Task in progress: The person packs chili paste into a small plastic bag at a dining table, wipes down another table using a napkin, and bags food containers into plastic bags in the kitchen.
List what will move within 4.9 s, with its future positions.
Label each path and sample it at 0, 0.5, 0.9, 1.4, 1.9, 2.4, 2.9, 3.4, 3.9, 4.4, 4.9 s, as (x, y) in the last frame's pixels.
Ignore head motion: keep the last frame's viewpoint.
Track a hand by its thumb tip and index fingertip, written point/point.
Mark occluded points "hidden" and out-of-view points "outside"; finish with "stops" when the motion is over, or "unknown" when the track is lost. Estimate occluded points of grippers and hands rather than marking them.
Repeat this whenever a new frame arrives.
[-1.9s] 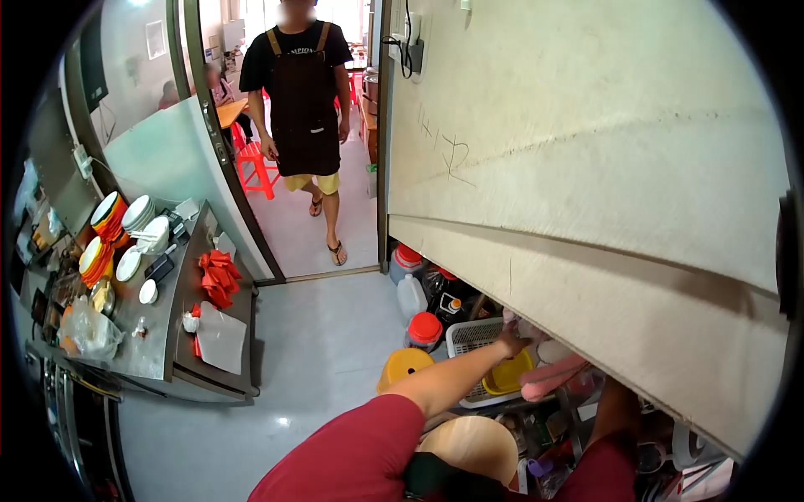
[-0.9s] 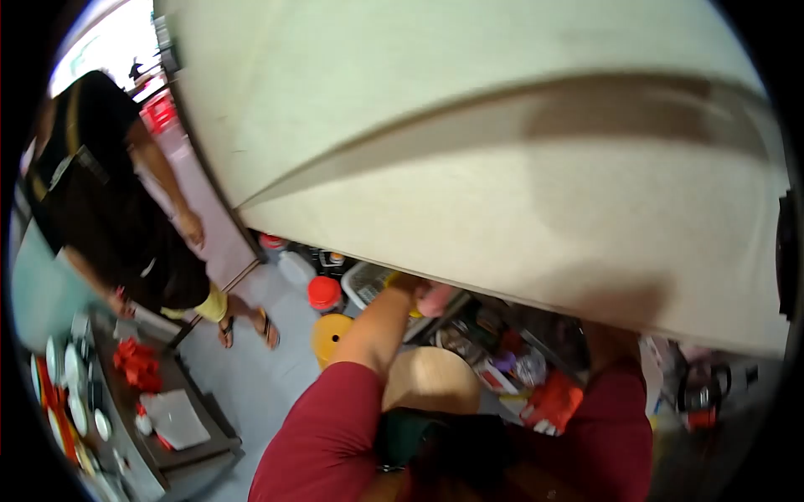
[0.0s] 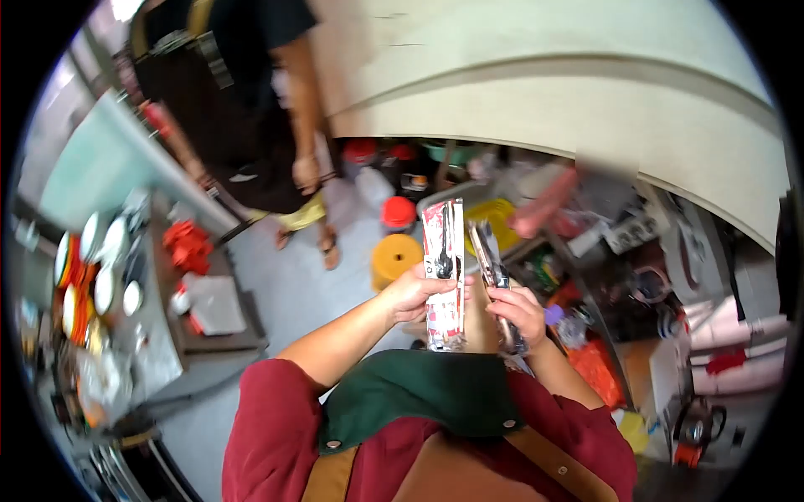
red and white cutlery packet: (443, 274) (323, 328) (439, 288) (432, 283) (395, 271) (354, 296) (184, 379) (140, 328) (72, 333) (120, 395) (121, 397)
red and white cutlery packet: hidden hidden hidden hidden hidden hidden (189, 400) (144, 361) (145, 352) stops
bunch of wrapped cutlery packets: (495, 282) (547, 320) (507, 309) (673, 178) hidden hidden hidden hidden hidden hidden hidden
clear plastic bag with stacked food boxes: (103, 379) (103, 379) (103, 379) (103, 379) (103, 379) (103, 379) (103, 379) (103, 379) (104, 380) (97, 390) (90, 389)
left hand: (456, 283)/(464, 272) (336, 361)/(333, 341) (458, 306)/(462, 301) (464, 289)/(454, 277) (421, 265)/(418, 262) (347, 304)/(347, 295) (174, 417)/(175, 410) (126, 372)/(132, 371) (88, 405)/(81, 397) (83, 416)/(79, 403) (71, 405)/(69, 405)
right hand: (495, 317)/(494, 305) (540, 288)/(538, 298) (491, 297)/(493, 280) (668, 176)/(663, 178) (610, 172)/(619, 174) (439, 282)/(437, 270) (184, 401)/(187, 397) (134, 350)/(134, 343) (73, 364)/(71, 359) (111, 396)/(111, 392) (71, 378)/(66, 370)

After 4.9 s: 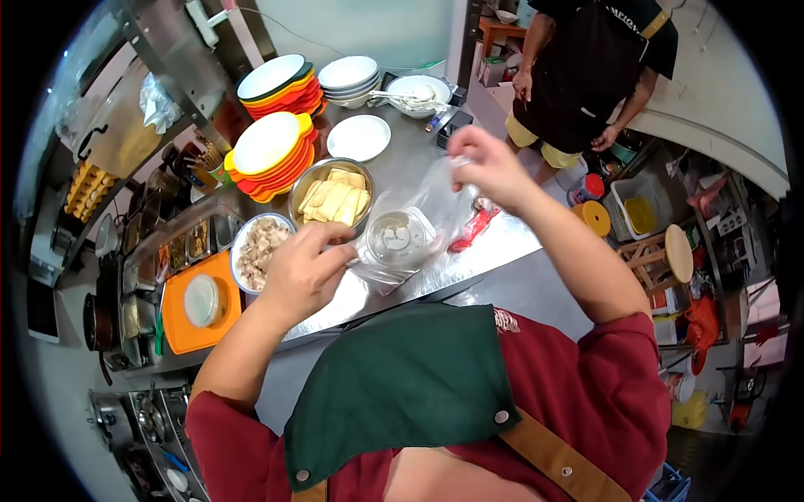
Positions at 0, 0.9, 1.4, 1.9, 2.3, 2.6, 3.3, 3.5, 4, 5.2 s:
red and white cutlery packet: (400, 280) (404, 287) (404, 287) (404, 287) (421, 261) (450, 201) (440, 167) (438, 167) (448, 173) (448, 173)
clear plastic bag with stacked food boxes: (404, 236) (399, 259) (397, 252) (403, 261) (414, 238) (432, 188) (432, 156) (424, 160) stops
clear plastic bag: hidden hidden hidden hidden hidden hidden (505, 209) (505, 209) (565, 237) (390, 297)
left hand: (343, 260)/(352, 252) (377, 219)/(376, 217) (364, 205)/(343, 196) (401, 219)/(408, 200) (419, 156)/(430, 179) (415, 100)/(428, 116) (422, 126)/(421, 129) (419, 140)/(407, 137) (504, 252)/(501, 235) (401, 298)/(398, 297)
right hand: (456, 179)/(451, 158) (418, 240)/(414, 240) (437, 234)/(431, 221) (402, 211)/(400, 206) (460, 238)/(460, 237) (526, 188)/(527, 187) (501, 231)/(500, 232) (510, 233)/(513, 236) (555, 235)/(557, 242) (443, 277)/(446, 274)

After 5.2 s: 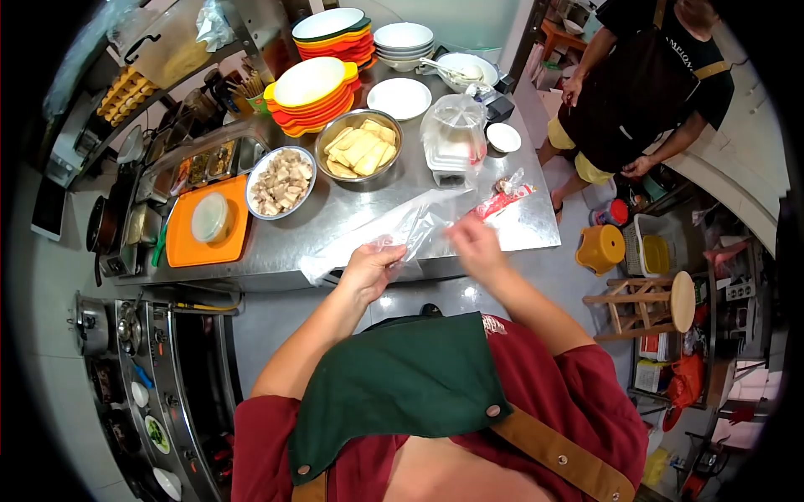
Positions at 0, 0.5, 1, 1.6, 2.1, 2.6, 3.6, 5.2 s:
red and white cutlery packet: (501, 200) (501, 200) (501, 200) (501, 200) (501, 200) (501, 200) (501, 200) (411, 221)
clear plastic bag: (389, 236) (399, 233) (383, 234) (392, 216) (306, 207) (306, 207) (306, 207) hidden
round lidded food container: (212, 217) (212, 217) (212, 217) (212, 217) (212, 217) (211, 218) (370, 195) hidden
left hand: (401, 247)/(398, 246) (319, 258)/(292, 243) (323, 227)/(324, 221) (368, 241)/(371, 210) (193, 242)/(189, 239) (196, 236)/(198, 232) (332, 202)/(336, 194) (390, 190)/(393, 187)
right hand: (447, 236)/(450, 234) (471, 200)/(465, 206) (436, 238)/(433, 234) (432, 230)/(410, 225) (276, 179)/(273, 179) (230, 210)/(233, 205) (406, 198)/(409, 194) (399, 188)/(403, 170)

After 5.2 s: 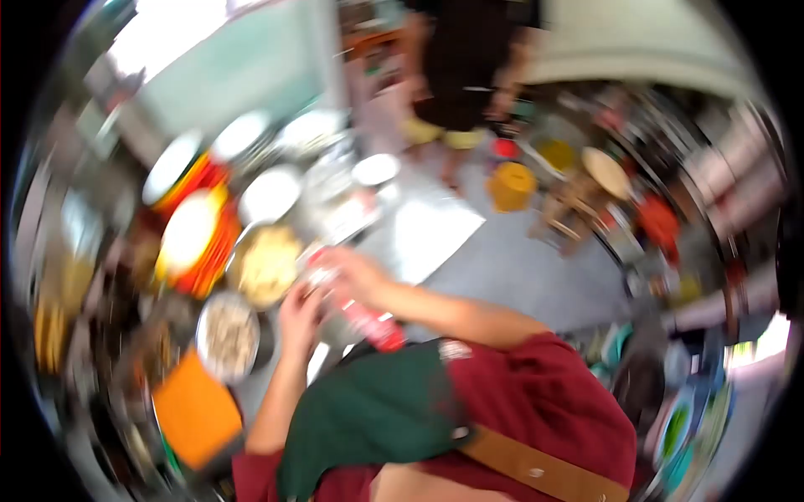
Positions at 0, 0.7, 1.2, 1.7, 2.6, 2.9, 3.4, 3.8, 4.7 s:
red and white cutlery packet: (356, 305) (281, 269) (350, 310) (349, 289) stops
clear plastic bag: hidden (302, 319) (314, 308) (333, 303) (301, 310) (328, 316) (342, 299) (344, 299) (354, 312)
left hand: (321, 293)/(321, 288) (267, 346)/(253, 324) (310, 364)/(291, 338) (332, 336)/(331, 328) (282, 363)/(280, 321) (295, 355)/(304, 341) (319, 361)/(325, 351) (326, 361)/(333, 353) (320, 276)/(319, 272)
right hand: (327, 286)/(319, 268) (304, 275)/(280, 262) (329, 353)/(327, 350) (370, 263)/(373, 249) (281, 245)/(281, 235) (332, 274)/(325, 274) (336, 277)/(336, 275) (342, 271)/(340, 265) (315, 253)/(315, 245)

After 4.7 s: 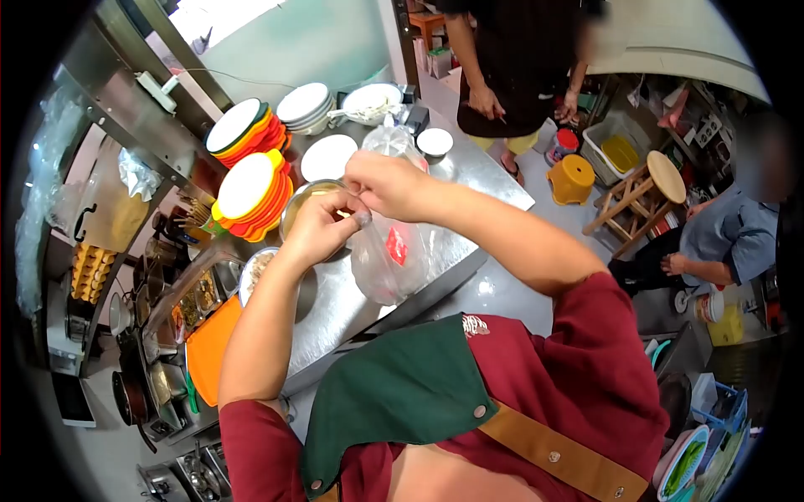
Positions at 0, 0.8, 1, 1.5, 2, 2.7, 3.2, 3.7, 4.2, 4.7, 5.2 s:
clear plastic bag: (389, 257) (419, 253) (416, 254) (412, 252) (398, 260) (403, 256) (402, 251) (403, 251) (397, 260) (399, 263) (381, 267)
left hand: (364, 223)/(364, 220) (402, 268)/(413, 253) (385, 254)/(395, 252) (394, 269)/(406, 256) (379, 240)/(389, 239) (403, 283)/(380, 238) (405, 281)/(391, 235) (404, 273)/(392, 236) (345, 255)/(343, 247) (327, 261)/(316, 265) (378, 239)/(362, 219)
right hand: (360, 199)/(361, 191) (378, 255)/(377, 255) (382, 241)/(380, 250) (389, 242)/(380, 249) (391, 238)/(386, 237) (422, 260)/(412, 247) (402, 261)/(389, 242) (398, 257)/(386, 237) (437, 238)/(435, 239) (460, 248)/(470, 256) (389, 234)/(381, 230)

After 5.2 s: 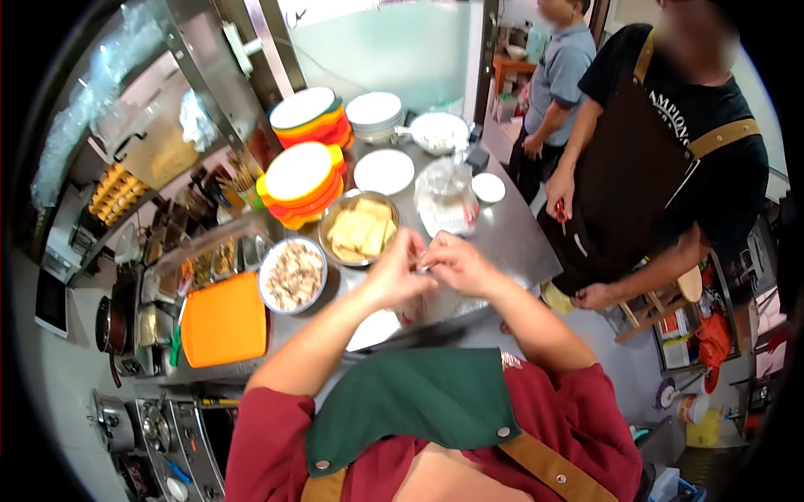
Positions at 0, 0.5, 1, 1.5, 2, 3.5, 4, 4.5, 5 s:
clear plastic bag: (418, 295) (425, 293) (427, 295) (430, 300) (426, 303) (429, 304) (421, 307) (427, 307) (432, 308)
left hand: (423, 269)/(415, 245) (409, 265)/(408, 263) (409, 262)/(406, 250) (426, 273)/(430, 256) (425, 271)/(422, 279) (426, 279)/(425, 267) (411, 264)/(413, 272) (424, 280)/(424, 273) (431, 262)/(434, 276)
right hand: (435, 267)/(430, 261) (427, 255)/(425, 247) (440, 254)/(442, 267) (437, 266)/(438, 274) (437, 276)/(439, 275) (462, 262)/(443, 275) (443, 270)/(428, 278) (433, 271)/(432, 279) (435, 296)/(436, 285)

